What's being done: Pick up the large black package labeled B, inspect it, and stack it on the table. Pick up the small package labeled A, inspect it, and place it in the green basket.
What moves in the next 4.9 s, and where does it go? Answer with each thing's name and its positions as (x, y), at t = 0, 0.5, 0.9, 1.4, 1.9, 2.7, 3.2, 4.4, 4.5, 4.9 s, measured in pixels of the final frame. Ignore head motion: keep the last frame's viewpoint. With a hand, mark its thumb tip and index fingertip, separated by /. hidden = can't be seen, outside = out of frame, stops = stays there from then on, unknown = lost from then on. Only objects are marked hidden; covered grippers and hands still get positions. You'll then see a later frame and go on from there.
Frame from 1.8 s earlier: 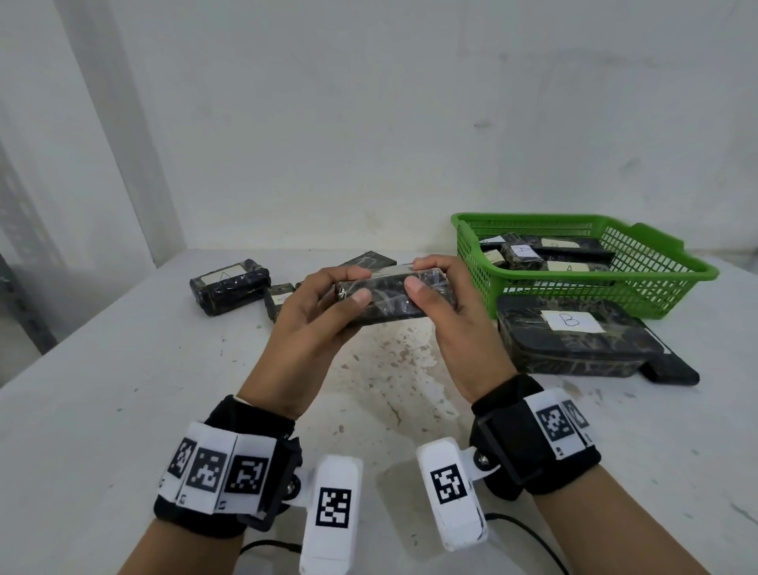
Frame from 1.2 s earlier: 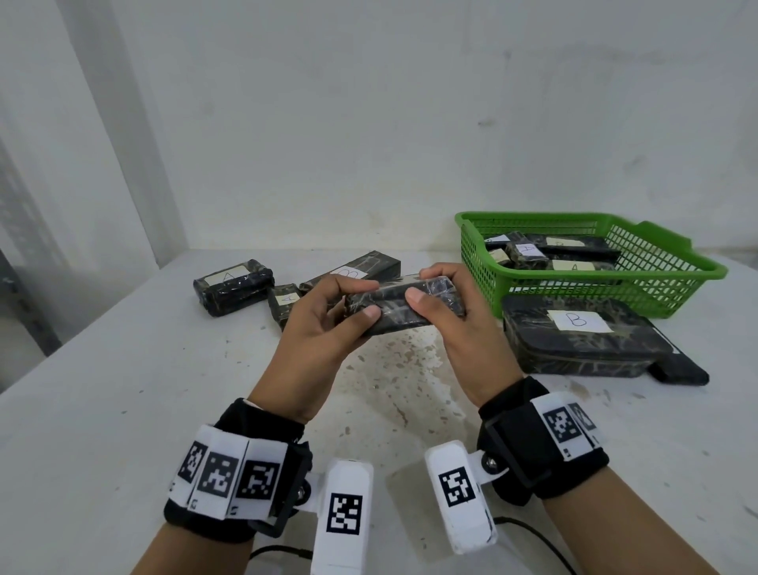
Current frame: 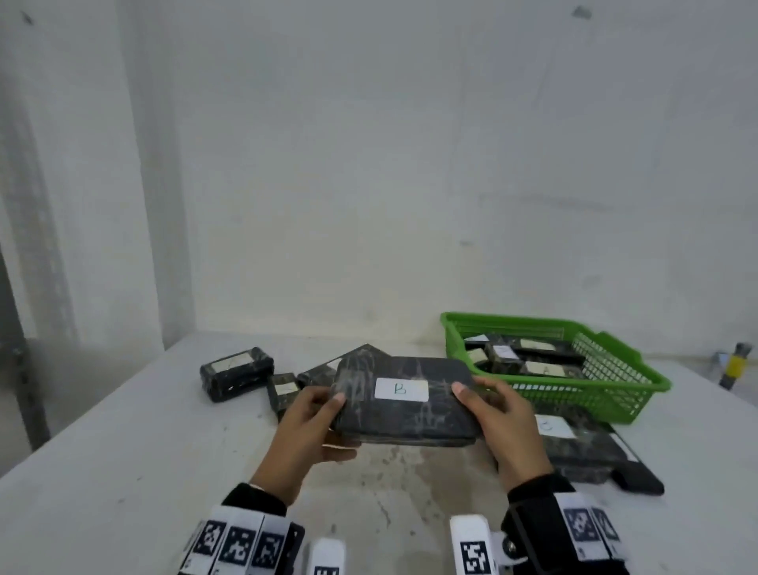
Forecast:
large flat black package labeled B: (404, 400) (577, 523) (595, 526) (589, 519) (594, 516) stops
small black package labeled A: (284, 394) (284, 394) (284, 394) (284, 394) (284, 394) (281, 402) (320, 378) (367, 414) stops
left hand: (344, 395)/(346, 399) (520, 530)/(487, 480) (559, 570)/(529, 496) (520, 523)/(504, 489) (293, 437)/(297, 440) (218, 406)/(225, 409) (307, 390)/(304, 390) (337, 394)/(350, 390) (336, 394)/(345, 392) (336, 392)/(342, 386)
right hand: (457, 390)/(467, 381) (633, 509)/(643, 508) (652, 537)/(645, 500) (646, 522)/(645, 488) (409, 466)/(409, 465) (281, 404)/(302, 411) (322, 388)/(318, 405) (400, 394)/(383, 397) (402, 393)/(381, 394) (396, 393)/(379, 388)

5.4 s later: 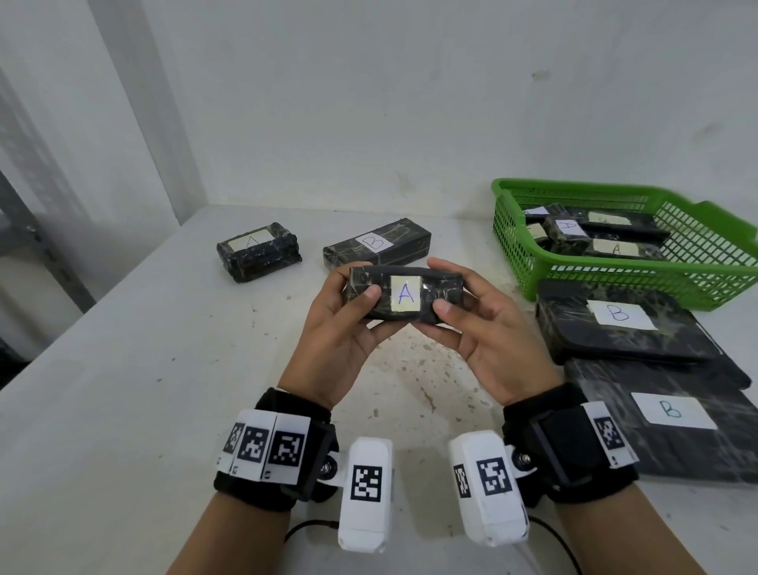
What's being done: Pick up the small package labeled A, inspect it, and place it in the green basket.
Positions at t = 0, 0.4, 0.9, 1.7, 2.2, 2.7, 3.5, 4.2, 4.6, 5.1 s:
small black package labeled A: (405, 294) (409, 296) (412, 307) (415, 317) (419, 315) (412, 302) (409, 296) (412, 296) stops
left hand: (380, 289)/(382, 263) (391, 302)/(388, 268) (404, 301)/(387, 291) (398, 302)/(387, 305) (397, 295)/(392, 299) (385, 296)/(391, 280) (359, 262)/(387, 271) (368, 286)/(382, 270) (393, 289)/(392, 276) (389, 301)/(391, 283)
right hand: (436, 303)/(429, 263) (432, 310)/(429, 269) (430, 307)/(431, 286) (429, 295)/(434, 307) (422, 306)/(437, 307) (434, 311)/(430, 287) (445, 296)/(439, 259) (461, 280)/(430, 268) (467, 275)/(438, 274) (440, 296)/(427, 283)

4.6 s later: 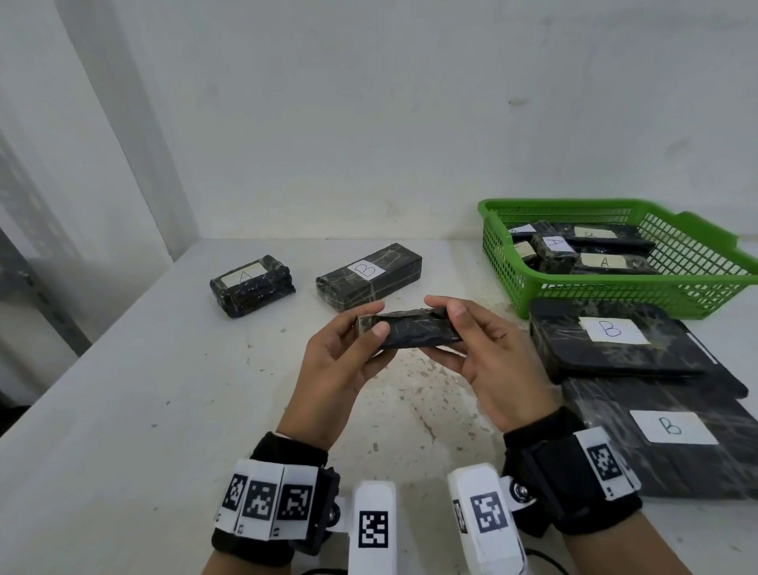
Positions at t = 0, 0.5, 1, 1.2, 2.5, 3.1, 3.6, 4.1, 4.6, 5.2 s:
small black package labeled A: (407, 328) (407, 333) (408, 329) (412, 331) (403, 337) (402, 335) (405, 324) (405, 335) (406, 343) (415, 347)
left hand: (384, 321)/(383, 306) (382, 333)/(383, 314) (380, 330)/(380, 312) (382, 333)/(385, 311) (373, 325)/(382, 320) (359, 312)/(375, 305) (361, 322)/(366, 303) (373, 330)/(373, 322) (385, 340)/(375, 332) (413, 354)/(387, 332)
right hand: (457, 304)/(429, 304) (431, 326)/(419, 312) (425, 332)/(420, 315) (426, 339)/(428, 321) (434, 317)/(418, 321) (441, 317)/(421, 309) (451, 305)/(425, 299) (446, 310)/(419, 315) (439, 311)/(418, 324) (429, 329)/(428, 325)

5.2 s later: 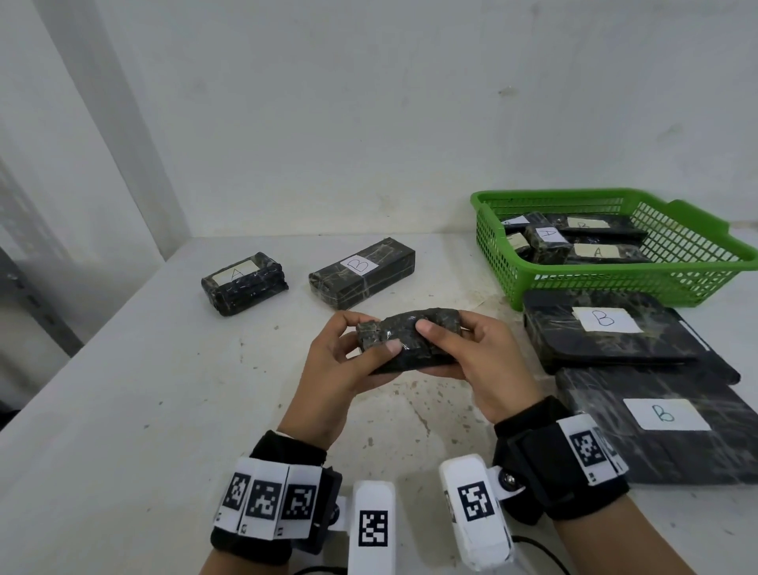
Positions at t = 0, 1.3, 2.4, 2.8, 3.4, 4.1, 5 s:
small black package labeled A: (407, 340) (397, 330) (404, 321) (403, 325) (400, 329) stops
left hand: (405, 347)/(379, 327) (366, 323)/(363, 319) (358, 320)/(371, 314) (362, 317)/(375, 314) (368, 318)/(379, 321) (374, 318)/(373, 309) (373, 320)/(364, 314)
right hand: (422, 322)/(420, 318) (428, 308)/(409, 309) (455, 293)/(426, 275) (451, 297)/(425, 303) (442, 300)/(422, 306) (426, 313)/(429, 312) (411, 326)/(420, 316)

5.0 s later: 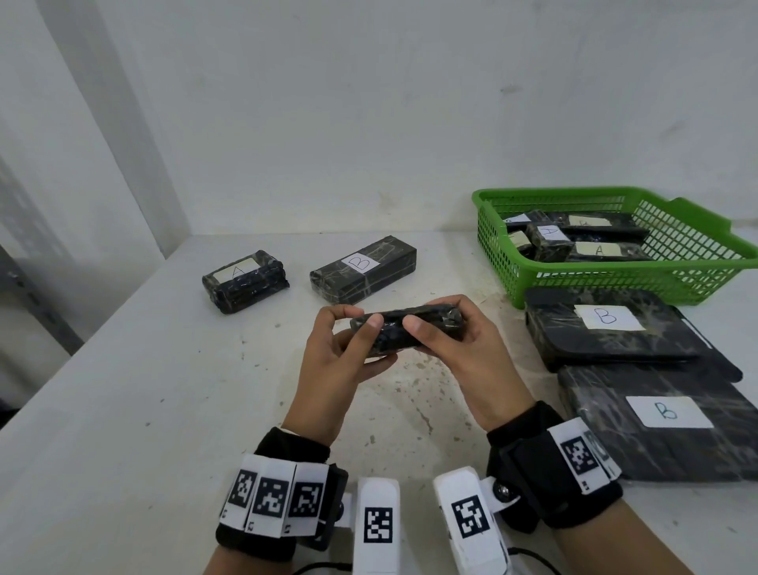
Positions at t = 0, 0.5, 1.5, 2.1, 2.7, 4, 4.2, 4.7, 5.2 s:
small black package labeled A: (406, 328) (411, 327) (409, 324) (400, 321) (407, 330) (401, 322) (396, 325) (407, 335) (397, 308)
left hand: (375, 317)/(366, 312) (379, 319)/(378, 324) (370, 314)/(379, 308) (361, 313)/(368, 297) (398, 329)/(401, 316) (395, 341)/(385, 298) (393, 342)/(368, 284) (395, 357)/(385, 302) (386, 310)/(390, 295)
right hand: (413, 323)/(422, 314) (426, 311)/(427, 315) (466, 279)/(429, 290) (446, 303)/(424, 300) (429, 315)/(409, 318) (436, 304)/(415, 296) (419, 320)/(419, 298) (421, 316)/(417, 292) (417, 328)/(416, 314)

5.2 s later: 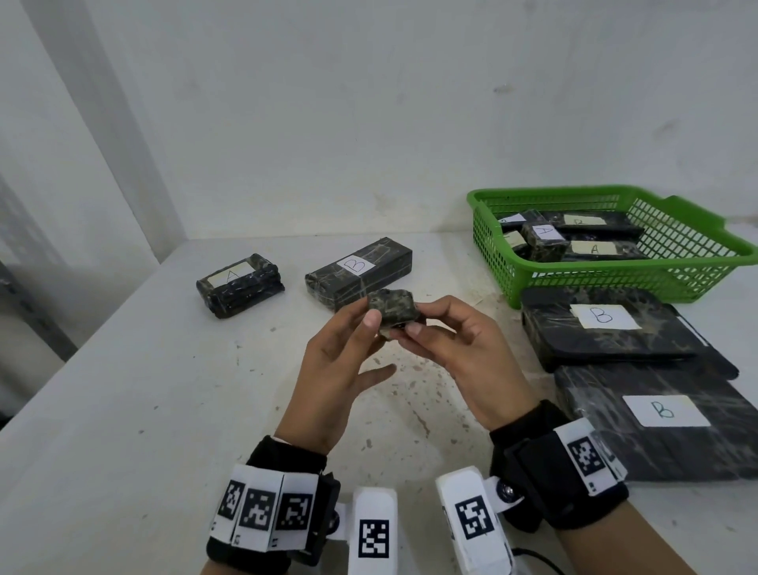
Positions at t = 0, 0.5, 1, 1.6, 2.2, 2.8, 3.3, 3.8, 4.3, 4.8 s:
small black package labeled A: (392, 311) (404, 330) (398, 332) (407, 334) (402, 333) (410, 302) (535, 274) (575, 210) (539, 260) (536, 267)
left hand: (380, 313)/(384, 297) (387, 330)/(397, 308) (375, 328)/(390, 319) (398, 339)/(403, 329) (376, 326)/(390, 325) (351, 304)/(369, 297) (488, 274)/(487, 270) (515, 230)/(493, 217) (510, 254)/(506, 232) (511, 255)/(506, 231)
right hand: (412, 330)/(411, 317) (418, 320)/(402, 310) (415, 321)/(394, 315) (420, 320)/(405, 322) (423, 313)/(400, 308) (443, 301)/(452, 275) (594, 269)/(580, 266) (606, 201)/(607, 201) (563, 254)/(570, 251) (569, 269)/(572, 266)

